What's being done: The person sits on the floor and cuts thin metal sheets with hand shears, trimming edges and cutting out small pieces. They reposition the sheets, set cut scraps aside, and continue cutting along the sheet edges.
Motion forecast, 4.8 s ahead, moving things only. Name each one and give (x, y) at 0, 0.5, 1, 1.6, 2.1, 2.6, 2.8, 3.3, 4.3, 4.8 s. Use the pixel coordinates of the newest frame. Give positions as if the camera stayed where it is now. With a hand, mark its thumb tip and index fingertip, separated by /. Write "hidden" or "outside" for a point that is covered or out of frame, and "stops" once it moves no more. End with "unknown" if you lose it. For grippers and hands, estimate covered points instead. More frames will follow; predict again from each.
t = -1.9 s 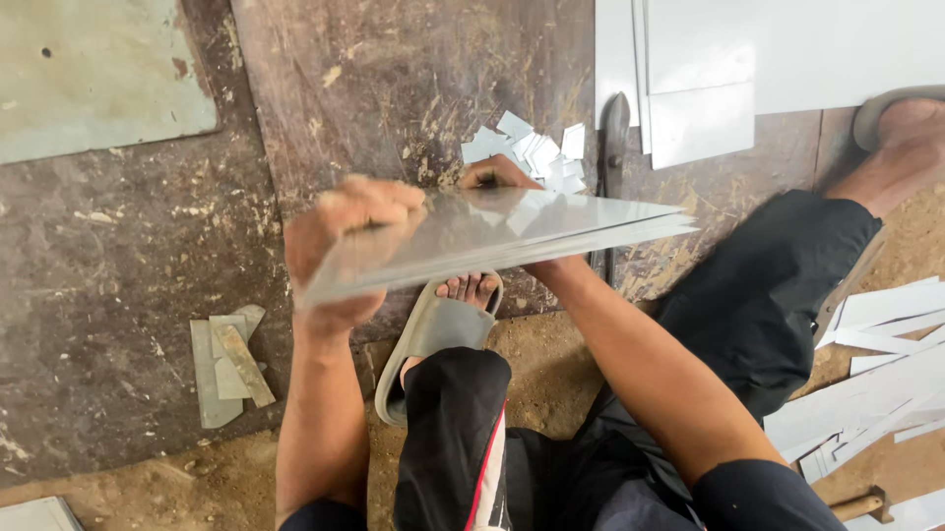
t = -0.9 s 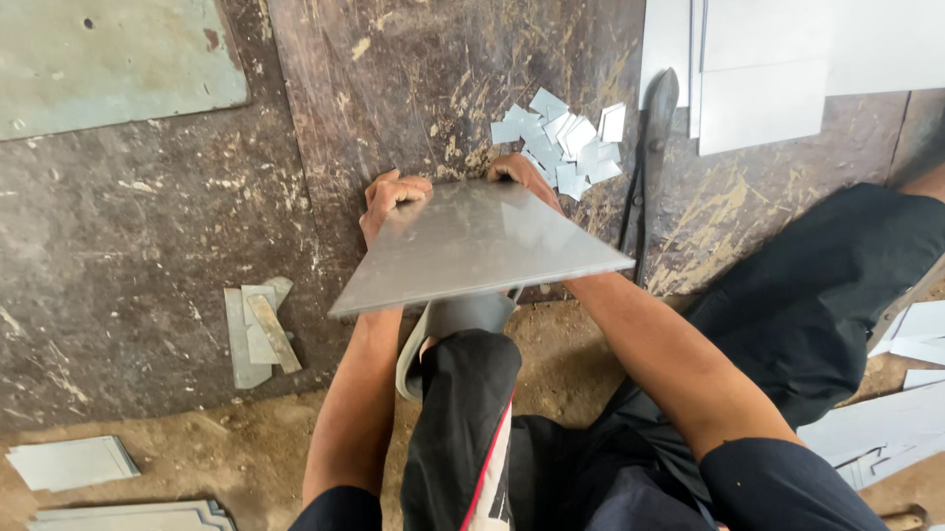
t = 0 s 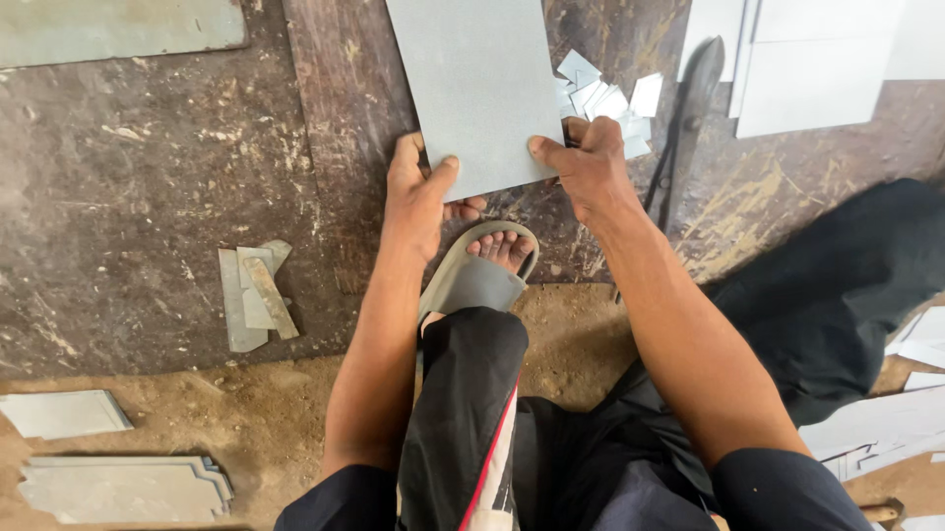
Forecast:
stack of thin metal sheets: (480, 86) (482, 110) (483, 116) (484, 123) (479, 113) (489, 117) (491, 127) (513, 117) stops
long metal hand shears: (682, 140) (682, 140) (682, 140) (682, 140) (670, 167) (676, 178) (709, 177) (569, 241) (540, 203) (534, 200)
left hand: (453, 163)/(445, 145) (449, 162)/(443, 132) (440, 164)/(441, 142) (440, 173)/(443, 177) (442, 168)/(443, 171) (448, 169)/(446, 173) (449, 170)/(448, 174) (464, 144)/(464, 148) stops
right hand: (531, 142)/(537, 136) (533, 181)/(562, 114) (535, 179)/(559, 116) (535, 179)/(559, 116) (628, 246)/(660, 255) (657, 254)/(647, 253) (646, 266)/(642, 267) (608, 317)/(596, 316) (588, 271)/(593, 282) (574, 267)/(591, 279)

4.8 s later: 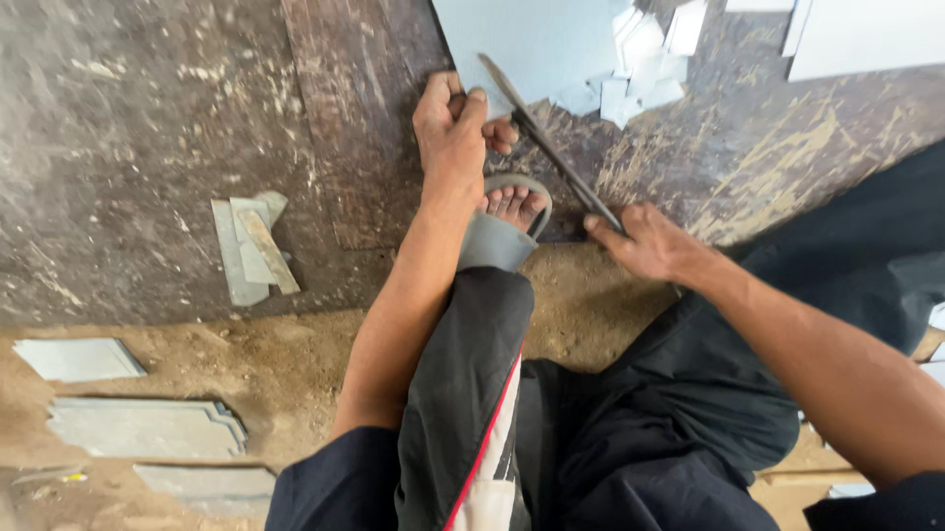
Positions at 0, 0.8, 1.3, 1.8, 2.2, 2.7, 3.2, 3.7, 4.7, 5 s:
stack of thin metal sheets: (529, 44) (526, 35) (524, 40) (517, 35) (518, 29) (509, 23) outside (425, 50) (415, 74) (424, 81)
long metal hand shears: (549, 150) (594, 196) (589, 172) (582, 170) (581, 166) (585, 148) (576, 140) (601, 170) (614, 155) (591, 142)
left hand: (479, 86)/(481, 87) (488, 79)/(481, 73) (493, 83)/(482, 77) (488, 81)/(478, 76) (488, 81)/(478, 75) (485, 71)/(473, 60) (490, 67)/(473, 47) (365, 50)/(350, 8) (356, 68)/(347, 28) (363, 72)/(358, 37)
right hand: (589, 224)/(606, 237) (603, 278)/(581, 270) (580, 244)/(549, 241) (563, 237)/(549, 261) (560, 234)/(559, 266) (567, 210)/(558, 234) (562, 204)/(556, 227) (662, 224)/(701, 216) (689, 199)/(737, 204) (646, 179)/(655, 180)

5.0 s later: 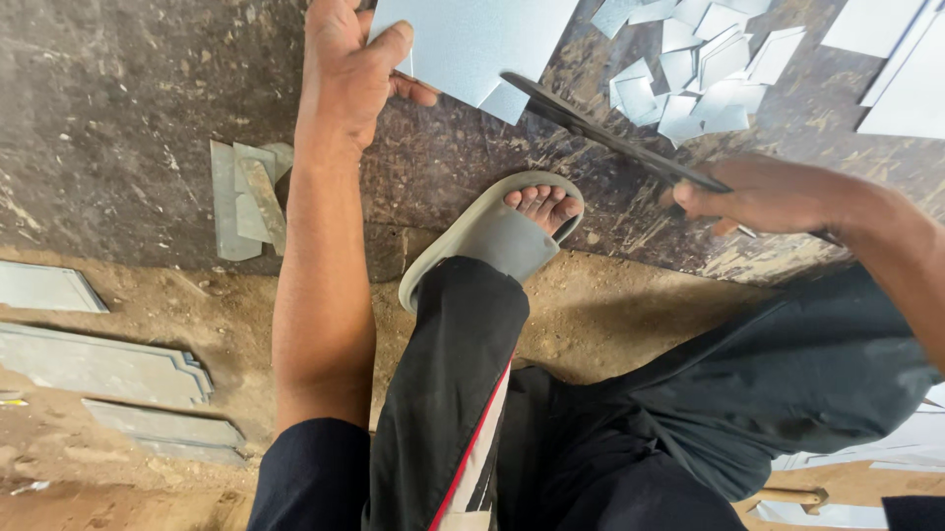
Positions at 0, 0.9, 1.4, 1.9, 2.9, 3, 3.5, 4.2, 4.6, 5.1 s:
stack of thin metal sheets: (472, 49) (468, 52) (484, 50) (497, 43) (490, 13) (515, 21) (581, 36) (606, 40) (666, 70) (424, 13)
long metal hand shears: (628, 148) (601, 125) (598, 129) (620, 130) (851, 182) (880, 182) stops
left hand: (407, 24)/outside (402, 28)/outside (411, 41)/outside (423, 44)/outside (423, 25)/outside (447, 32)/outside (519, 53)/(515, 11) (550, 85)/(546, 53) outside (367, 26)/(354, 11)
right hand: (678, 198)/(678, 197) (660, 189)/(705, 207) (649, 194)/(696, 213) (643, 190)/(685, 207) (740, 201)/(750, 201) (733, 179)/(761, 164) (636, 89)/(638, 105) (652, 127)/(646, 120) (644, 173)/(643, 164) (568, 143)/(571, 137)

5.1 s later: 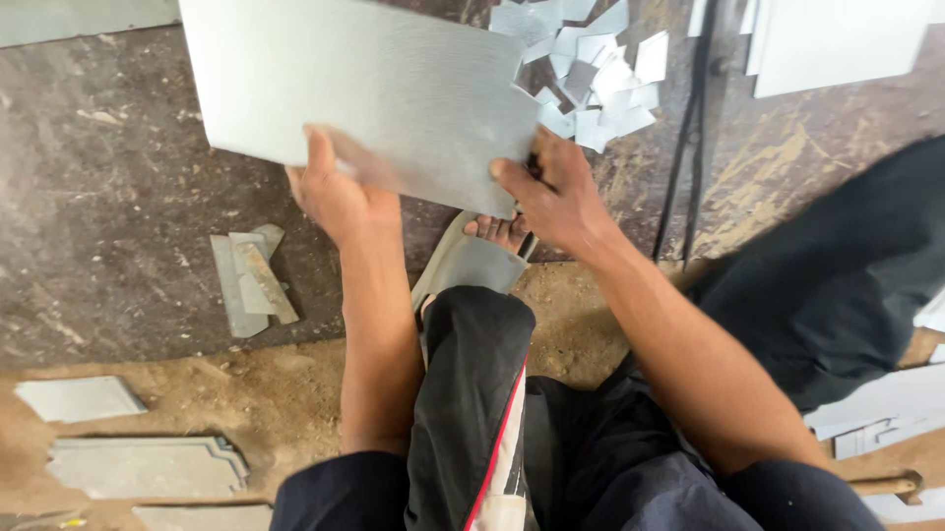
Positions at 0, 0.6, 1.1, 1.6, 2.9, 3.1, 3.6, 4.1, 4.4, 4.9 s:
stack of thin metal sheets: (362, 96) (390, 97) (386, 110) (387, 110) (405, 80) (403, 79) (380, 78) (377, 92) (393, 75) (368, 75)
long metal hand shears: (700, 125) (700, 125) (700, 125) (664, 158) (576, 153) (575, 148) (579, 150) (572, 161) (575, 147) (570, 144)
left hand: (320, 117)/(310, 109) (485, 140)/(507, 124) (485, 144)/(494, 124) (492, 141)/(502, 120) (527, 70)/(536, 59) (528, 74)/(530, 67) (509, 79)/(508, 57) (504, 94)/(505, 73) (512, 88)/(504, 67) (514, 89)/(508, 78)
right hand: (509, 169)/(512, 164) (547, 101)/(553, 103) (628, 135)/(652, 126) (674, 193)/(678, 188) (588, 221)/(582, 197) (588, 224)/(581, 194) (583, 217)/(585, 217) (571, 208)/(575, 217) (571, 197)/(571, 186) (567, 204)/(563, 202)

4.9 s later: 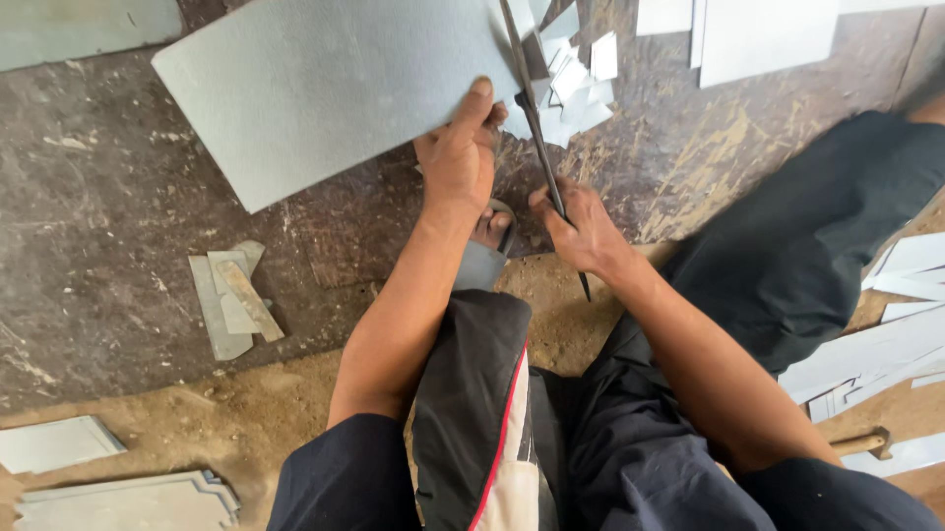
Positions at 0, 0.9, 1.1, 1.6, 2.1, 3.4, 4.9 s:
stack of thin metal sheets: (340, 89) (357, 98) (353, 93) (359, 109) (358, 102) (330, 105) (430, 166)
long metal hand shears: (537, 140) (643, 158) (641, 125) (637, 112) stops
left hand: (481, 94)/(474, 85) (477, 101)/(468, 76) (478, 106)/(474, 82) (476, 116)/(471, 100) (470, 114)/(469, 95) (263, 171)/(247, 189) (408, 154)/(389, 144)
right hand: (540, 200)/(535, 199) (629, 216)/(612, 207) (637, 156)/(658, 150) (519, 84)/(528, 94) (569, 56)/(583, 37) (492, 171)/(490, 169) (483, 132)/(476, 122)

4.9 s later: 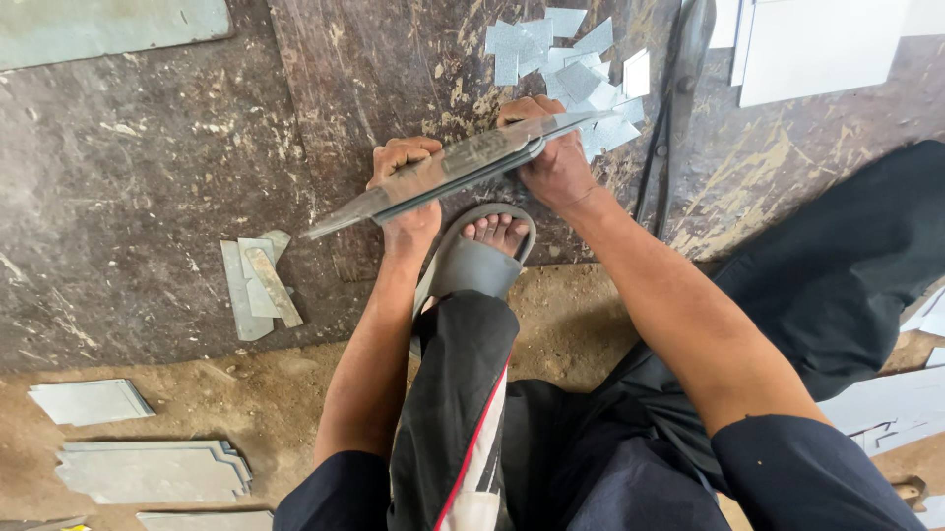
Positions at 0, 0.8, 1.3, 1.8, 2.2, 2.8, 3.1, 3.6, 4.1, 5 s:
stack of thin metal sheets: (455, 170) (458, 111) (463, 120) (464, 124) (461, 124) (456, 124) (456, 120) (461, 127) (496, 113) (494, 104)
long metal hand shears: (672, 118) (672, 118) (672, 118) (672, 118) (672, 118) (665, 146) (675, 154) (579, 210) (546, 210) (550, 211)
left hand: (434, 157)/(416, 146) (425, 170)/(410, 150) (441, 179)/(403, 143) (442, 182)/(408, 149) (421, 171)/(424, 170) (419, 171)/(422, 174) (419, 171)/(422, 173) (423, 170)/(428, 168) (452, 152)/(460, 153) (458, 153)/(461, 157)
right hand: (511, 139)/(504, 128) (518, 141)/(533, 125) (521, 166)/(533, 103) (525, 163)/(535, 105) (540, 188)/(552, 132) (645, 212)/(660, 210) (652, 223)/(649, 228) (623, 284)/(614, 283) (593, 263)/(609, 284) (580, 252)/(591, 272)

